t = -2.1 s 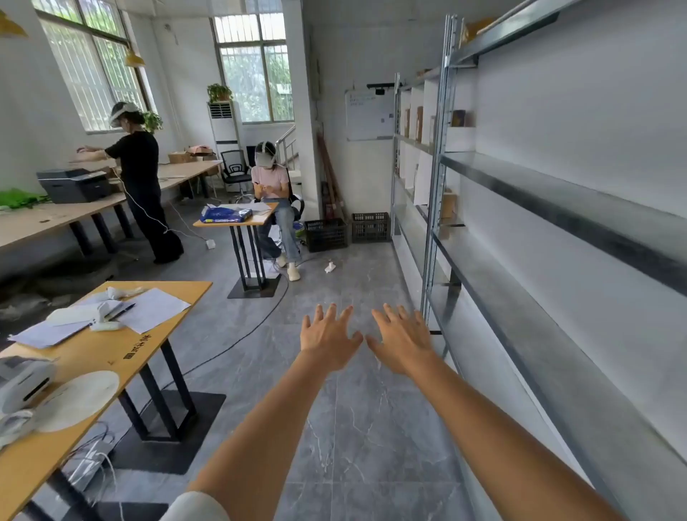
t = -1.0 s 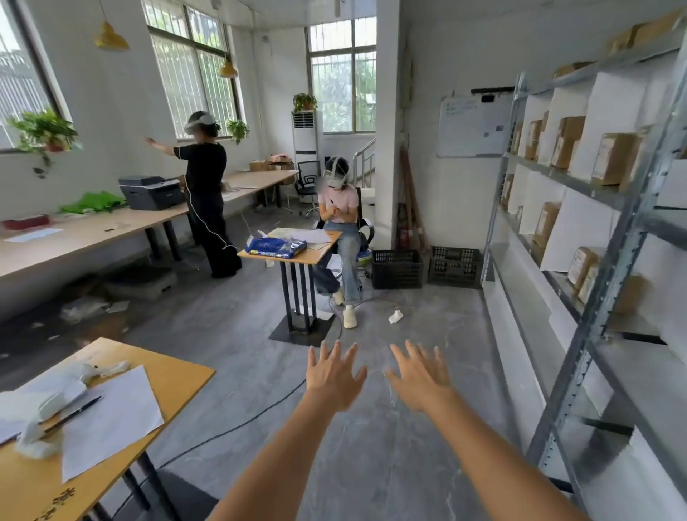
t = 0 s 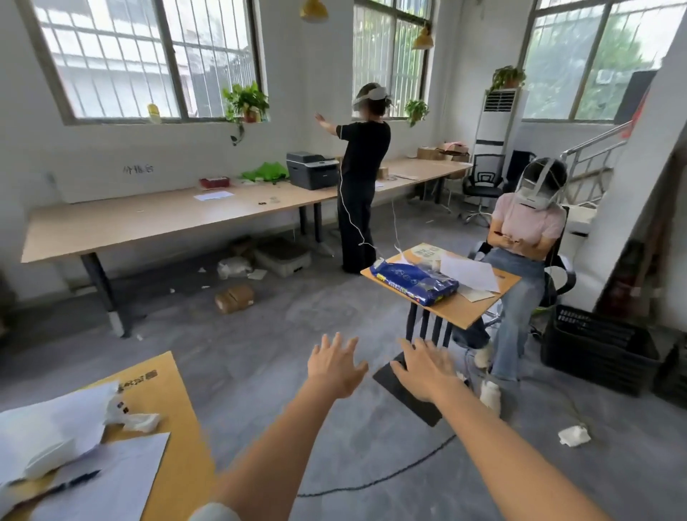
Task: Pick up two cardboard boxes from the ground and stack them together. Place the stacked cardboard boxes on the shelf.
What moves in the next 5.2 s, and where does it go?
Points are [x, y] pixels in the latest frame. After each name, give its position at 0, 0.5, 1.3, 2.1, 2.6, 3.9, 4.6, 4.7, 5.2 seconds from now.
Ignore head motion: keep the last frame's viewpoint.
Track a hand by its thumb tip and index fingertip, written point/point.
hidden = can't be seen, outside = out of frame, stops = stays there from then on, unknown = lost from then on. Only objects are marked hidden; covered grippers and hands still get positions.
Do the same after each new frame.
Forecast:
narrow taped cardboard box with pink note: [227, 302] [227, 302] [227, 302] [227, 302] [227, 302] [226, 299] [224, 258] [225, 253] [243, 222]
left hand: [364, 358]/[354, 334] [319, 273]/[308, 263] [271, 223]/[263, 223] [232, 208]/[225, 208] [220, 224]/[215, 226] [223, 297]/[221, 302] [224, 254]/[221, 262] [224, 249]/[218, 258] [242, 213]/[239, 223]
right hand: [393, 358]/[403, 339] [344, 269]/[344, 260] [283, 221]/[282, 217] [241, 208]/[238, 205] [228, 224]/[227, 225] [225, 296]/[230, 292] [233, 255]/[231, 253] [233, 248]/[233, 247] [244, 216]/[248, 220]

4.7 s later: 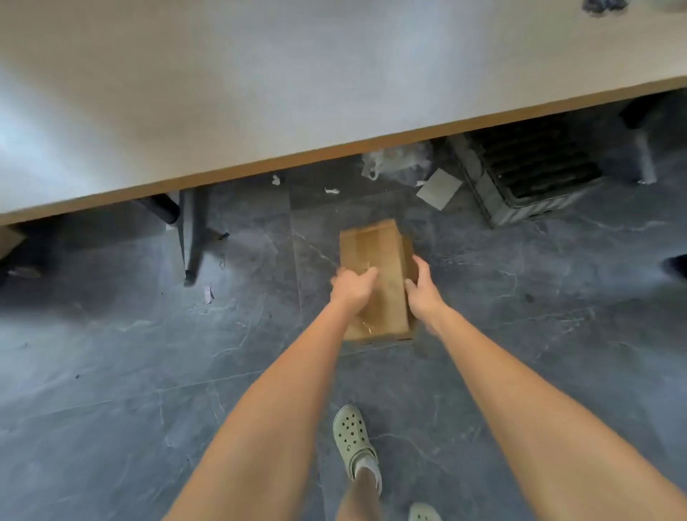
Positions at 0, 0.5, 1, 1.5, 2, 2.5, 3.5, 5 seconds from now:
narrow taped cardboard box with pink note: [375, 281] [576, 437] hidden hidden hidden hidden hidden hidden
left hand: [375, 269]/[348, 278] [631, 400]/[520, 370] unknown
right hand: [406, 282]/[410, 257] [629, 423]/[612, 381] unknown

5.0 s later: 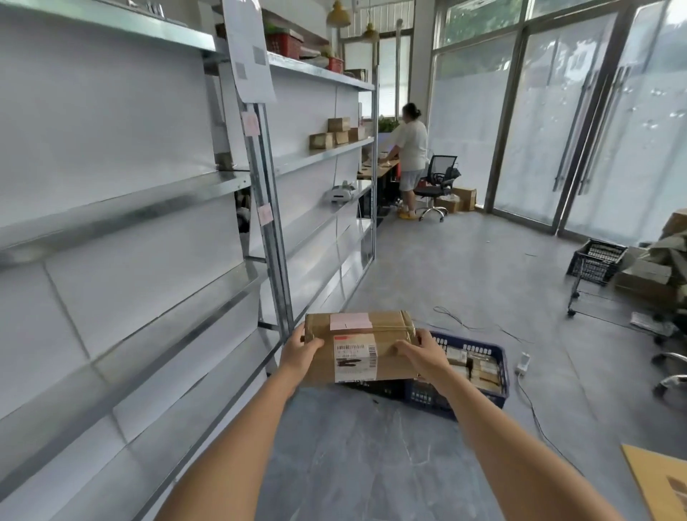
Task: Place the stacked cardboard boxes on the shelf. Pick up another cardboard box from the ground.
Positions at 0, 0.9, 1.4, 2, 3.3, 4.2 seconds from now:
narrow taped cardboard box with pink note: [359, 347] [263, 169] [199, 163] [191, 170] hidden hidden
left hand: [323, 337]/[317, 321] [247, 161]/[226, 162] [200, 168]/[173, 161] [187, 170]/[154, 169] outside unknown
right hand: [391, 343]/[405, 336] [282, 168]/[289, 160] [217, 164]/[216, 152] [212, 173]/[210, 162] outside unknown

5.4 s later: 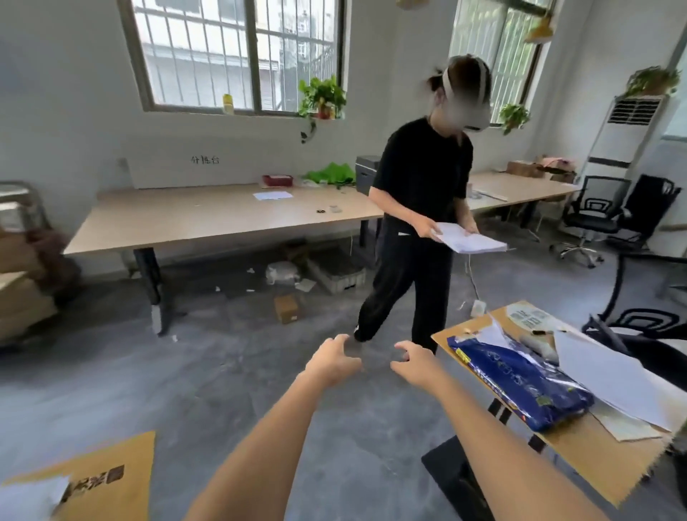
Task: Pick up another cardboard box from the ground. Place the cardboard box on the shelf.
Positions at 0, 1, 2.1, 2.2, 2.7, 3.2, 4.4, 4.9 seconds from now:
wider cardboard box with pink note: [287, 308] [287, 308] [287, 308] [287, 308] [287, 308] [286, 308] [296, 255] [308, 237]
left hand: [358, 360]/[347, 335] [289, 246]/[279, 242] [286, 247]/[281, 249] [285, 255]/[280, 257] [282, 301]/[275, 301] [282, 304]/[275, 306] [289, 248]/[284, 250] [304, 227]/[296, 234]
right hand: [389, 362]/[395, 345] [301, 241]/[303, 236] [291, 245]/[293, 248] [290, 253]/[293, 255] [290, 296]/[292, 297] [289, 302]/[294, 302] [300, 247]/[305, 252] [316, 231]/[319, 230]

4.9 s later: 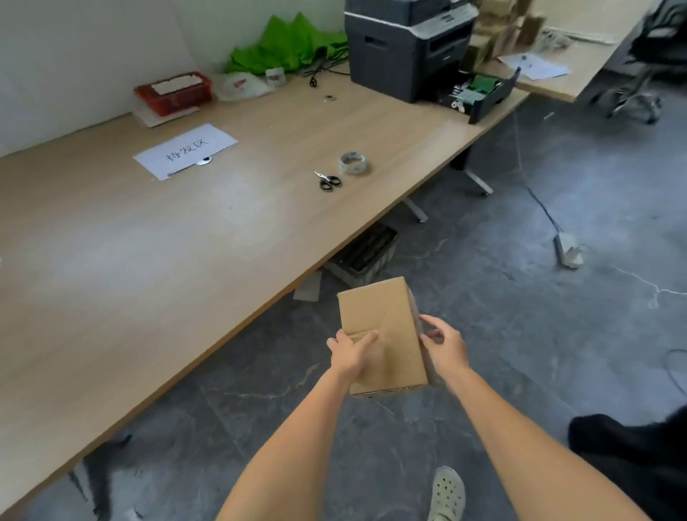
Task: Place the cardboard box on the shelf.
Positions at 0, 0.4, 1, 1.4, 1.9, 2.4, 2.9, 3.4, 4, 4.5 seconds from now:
wider cardboard box with pink note: [383, 336] [460, 389] outside hidden hidden hidden hidden hidden hidden hidden
left hand: [376, 329]/[344, 331] [459, 366]/[420, 354] outside unknown
right hand: [423, 337]/[419, 318] [498, 408]/[518, 403] outside unknown

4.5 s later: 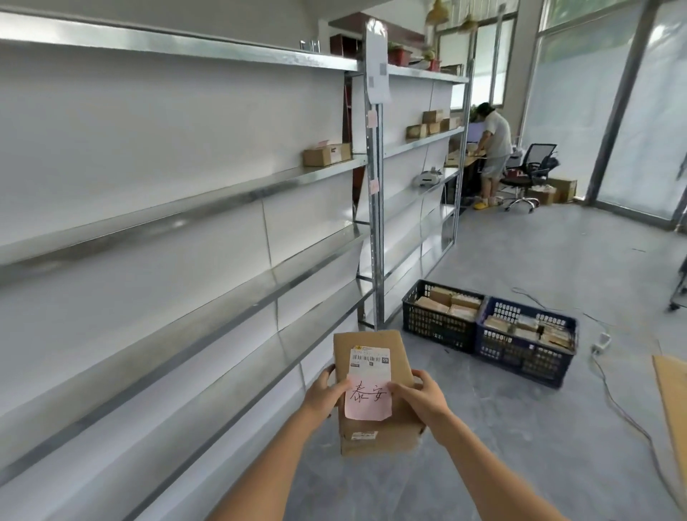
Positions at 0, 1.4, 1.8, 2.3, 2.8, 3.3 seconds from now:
wider cardboard box with pink note: [375, 391] [422, 242] [408, 229] [374, 215] [360, 214] [352, 215]
left hand: [352, 382]/[342, 366] [414, 234]/[406, 237] [396, 220]/[384, 223] [363, 216]/[356, 218] [358, 219]/[344, 221] [352, 223]/[338, 221]
right hand: [387, 384]/[401, 373] [428, 251]/[436, 237] [422, 234]/[418, 223] [393, 216]/[393, 211] [374, 212]/[366, 205] [365, 214]/[360, 213]

